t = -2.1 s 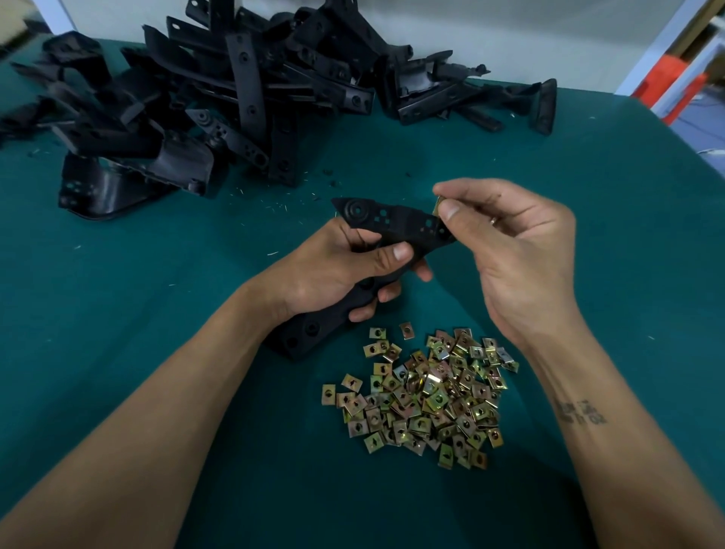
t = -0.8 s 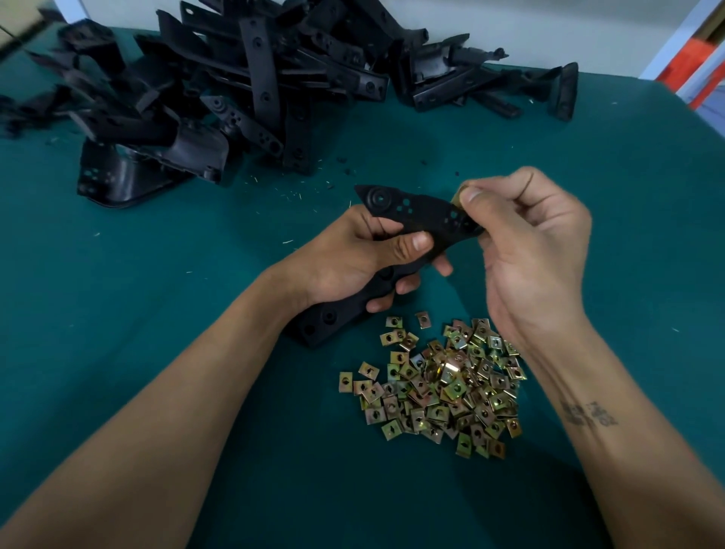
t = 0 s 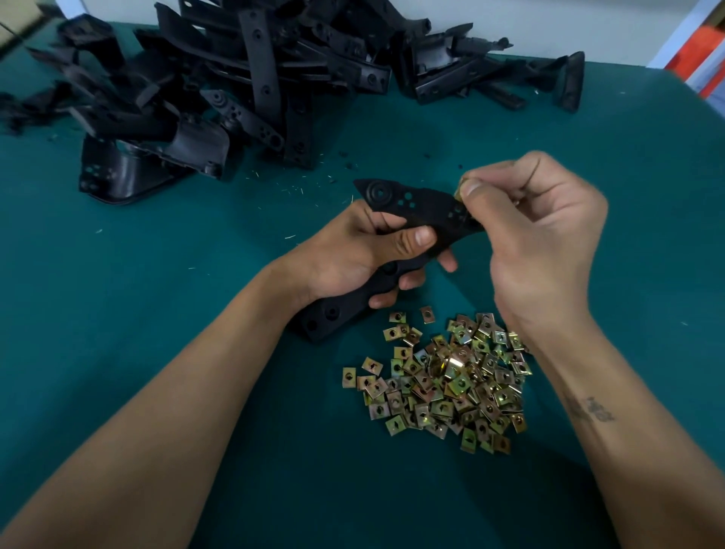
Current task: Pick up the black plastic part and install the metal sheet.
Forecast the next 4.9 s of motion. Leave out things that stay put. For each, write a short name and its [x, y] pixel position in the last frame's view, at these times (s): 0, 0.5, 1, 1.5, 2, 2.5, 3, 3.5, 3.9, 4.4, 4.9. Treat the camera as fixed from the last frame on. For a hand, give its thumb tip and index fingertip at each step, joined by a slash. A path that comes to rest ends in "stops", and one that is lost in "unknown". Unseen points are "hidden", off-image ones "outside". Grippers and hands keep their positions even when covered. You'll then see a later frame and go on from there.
black plastic angled bracket: [392, 251] [393, 256] [381, 232] [380, 230] [380, 234] [384, 238] stops
small brass metal clip: [461, 189] [471, 209] [430, 176] [430, 174] [432, 181] [443, 190] [443, 195] hidden hidden hidden hidden
small brass metal clip: [427, 315] [427, 315] [427, 315] [425, 316] [519, 178] [511, 152] [402, 159] stops
left hand: [428, 238]/[451, 243] [429, 246]/[460, 234] [410, 207]/[433, 211] [406, 202]/[427, 203] [408, 209]/[426, 219] [416, 215]/[433, 223] [416, 220]/[429, 232] [418, 219]/[427, 236] [414, 223]/[425, 239] [417, 224]/[428, 241] [419, 226]/[430, 240]
right hand: [464, 185]/[472, 190] [487, 194]/[506, 218] [488, 178]/[462, 191] [420, 323]/[423, 311] [498, 196]/[486, 226] [506, 158]/[487, 172] [405, 155]/[405, 155] [402, 152]/[400, 140] [403, 155]/[403, 149] [404, 159]/[406, 158] [405, 163]/[408, 160]

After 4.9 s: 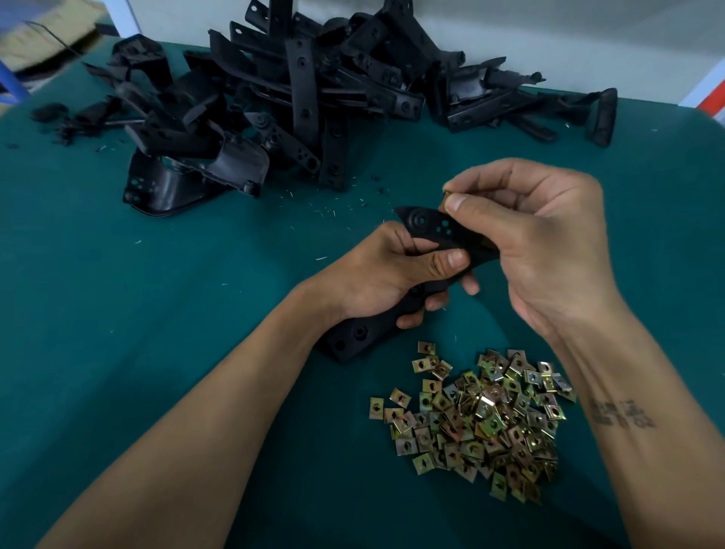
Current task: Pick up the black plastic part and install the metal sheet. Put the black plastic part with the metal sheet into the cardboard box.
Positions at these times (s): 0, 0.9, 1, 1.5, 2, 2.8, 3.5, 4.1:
black plastic angled bracket: [419, 274] [419, 274] [419, 275] [421, 279] [419, 280] [382, 158] [574, 86] outside
small brass metal clip: hidden hidden hidden [498, 245] [497, 247] [322, 120] hidden hidden
small brass metal clip: [446, 199] [448, 202] [446, 204] [455, 217] [450, 234] [319, 168] hidden hidden
left hand: [458, 260]/[469, 274] [459, 259]/[467, 277] [459, 259]/[466, 275] [462, 264]/[475, 274] [461, 266]/[478, 270] [343, 161]/[412, 160] [447, 209]/[466, 216] [442, 216]/[460, 221]
right hand: [451, 198]/[456, 196] [452, 197]/[455, 197] [451, 198]/[452, 196] [474, 200]/[469, 226] [466, 204]/[467, 241] [413, 214]/[395, 207] [580, 81]/[587, 93] outside

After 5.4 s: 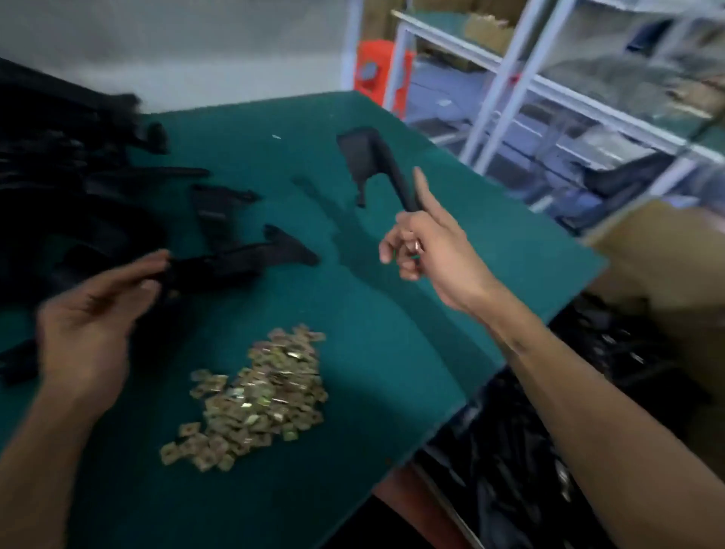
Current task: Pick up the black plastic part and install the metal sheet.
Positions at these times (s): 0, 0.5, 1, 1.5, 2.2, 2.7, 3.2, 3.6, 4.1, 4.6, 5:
black plastic angled bracket: hidden hidden hidden [112, 321] [154, 422] [190, 431] [201, 462] [236, 461] [234, 462] [244, 454] [234, 460]
small brass metal clip: hidden hidden hidden hidden hidden [366, 372] [357, 380] [321, 405] [319, 415] [321, 414] [313, 425]

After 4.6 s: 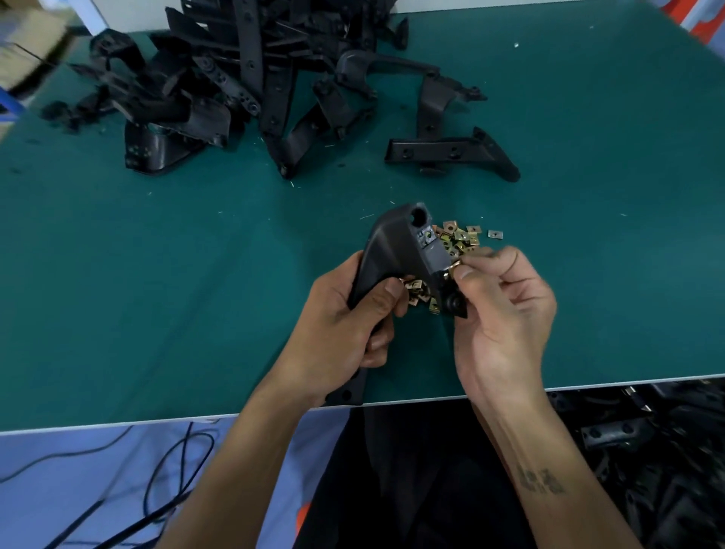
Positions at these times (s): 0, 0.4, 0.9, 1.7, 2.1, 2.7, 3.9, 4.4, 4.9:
black plastic angled bracket: [379, 269] [371, 271] [349, 265] [360, 269] [355, 267] [357, 269] [358, 267] [353, 268] [349, 265]
small brass metal clip: [453, 267] [444, 272] [416, 253] [427, 263] [424, 261] [428, 267] [427, 264] [421, 264] [390, 245]
small silvery metal clip: [495, 234] [495, 234] [495, 234] [504, 244] [499, 244] [447, 243] [409, 209] [396, 210] [380, 222]
left hand: [396, 282]/[398, 294] [390, 278]/[388, 294] [369, 267]/[363, 288] [379, 272]/[383, 287] [377, 271]/[378, 286] [362, 253]/[373, 288] [366, 255]/[370, 286] [363, 257]/[362, 287] [359, 253]/[364, 281]
right hand: [452, 270]/[466, 271] [476, 259]/[447, 274] [503, 240]/[495, 220] [509, 246]/[508, 234] [500, 249]/[500, 238] [445, 243]/[440, 236] [413, 215]/[425, 207] [401, 213]/[412, 209] [383, 218]/[392, 220]

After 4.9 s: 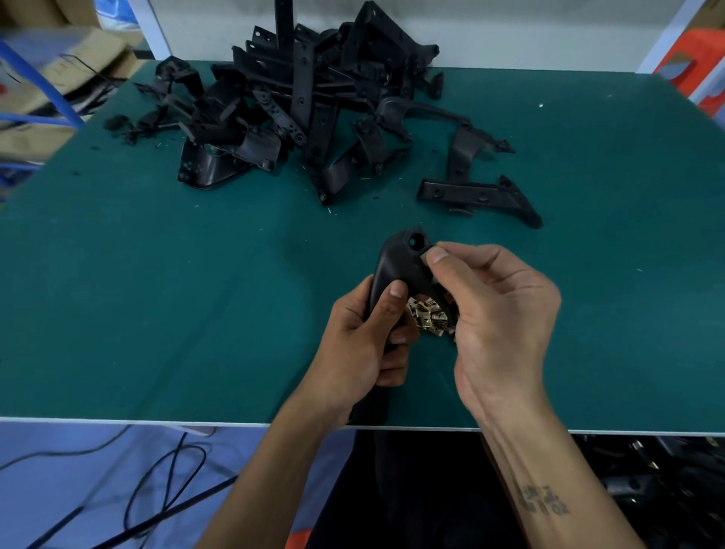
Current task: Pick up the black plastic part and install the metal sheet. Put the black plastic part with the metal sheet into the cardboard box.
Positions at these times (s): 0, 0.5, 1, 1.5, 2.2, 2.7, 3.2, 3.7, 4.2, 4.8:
black plastic angled bracket: [391, 291] [354, 285] outside hidden hidden hidden hidden hidden hidden hidden
black plastic angled bracket: [481, 197] [481, 197] [481, 197] [481, 197] [481, 197] [422, 211] [388, 285] [389, 303] [383, 308] [392, 313]
small brass metal clip: [430, 277] [403, 258] hidden hidden hidden hidden hidden hidden hidden hidden
small silvery metal clip: [427, 256] [363, 233] hidden hidden hidden hidden hidden hidden hidden hidden
small brass metal clip: hidden hidden hidden hidden hidden hidden hidden [477, 263] [483, 272] [463, 287]
left hand: [401, 281]/[403, 308] [349, 281]/[372, 281] outside outside [350, 270]/[373, 262] [399, 233]/[371, 159] [401, 250]/[414, 251] [401, 272]/[416, 272] [405, 270]/[410, 277] [432, 289]/[421, 288]
right hand: [429, 252]/[441, 255] [429, 318]/[437, 294] outside outside [510, 208]/[502, 184] [411, 206]/[423, 178] [522, 255]/[517, 248] [472, 261]/[473, 254] [476, 285]/[487, 272] [471, 295]/[478, 289]

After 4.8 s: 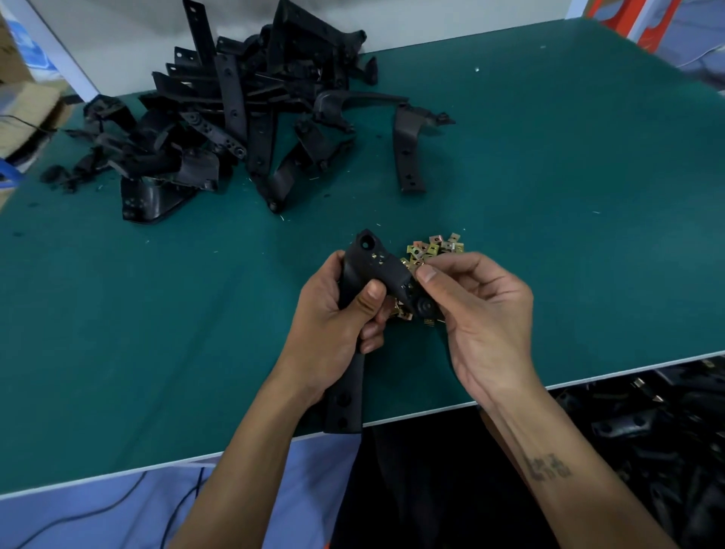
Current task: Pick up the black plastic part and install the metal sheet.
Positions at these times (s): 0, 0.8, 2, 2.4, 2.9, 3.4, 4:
black plastic angled bracket: [353, 308] [349, 310] [330, 309] [328, 312] [349, 324] [369, 321] [382, 327]
small brass metal clip: [412, 267] [421, 285] [392, 278] [392, 280] [421, 313] [429, 321] [439, 334]
small brass metal clip: hidden hidden hidden [431, 289] [467, 269] [428, 276] [439, 284]
left hand: [384, 276]/[376, 276] [381, 282]/[374, 285] [361, 275]/[358, 281] [360, 277]/[356, 283] [389, 296]/[391, 295] [395, 285]/[406, 295] [409, 293]/[418, 300]
right hand: [422, 274]/[427, 267] [434, 274]/[433, 288] [433, 302]/[429, 280] [433, 293]/[435, 287] [460, 275]/[471, 265] [417, 284]/[437, 268] [438, 286]/[451, 283]

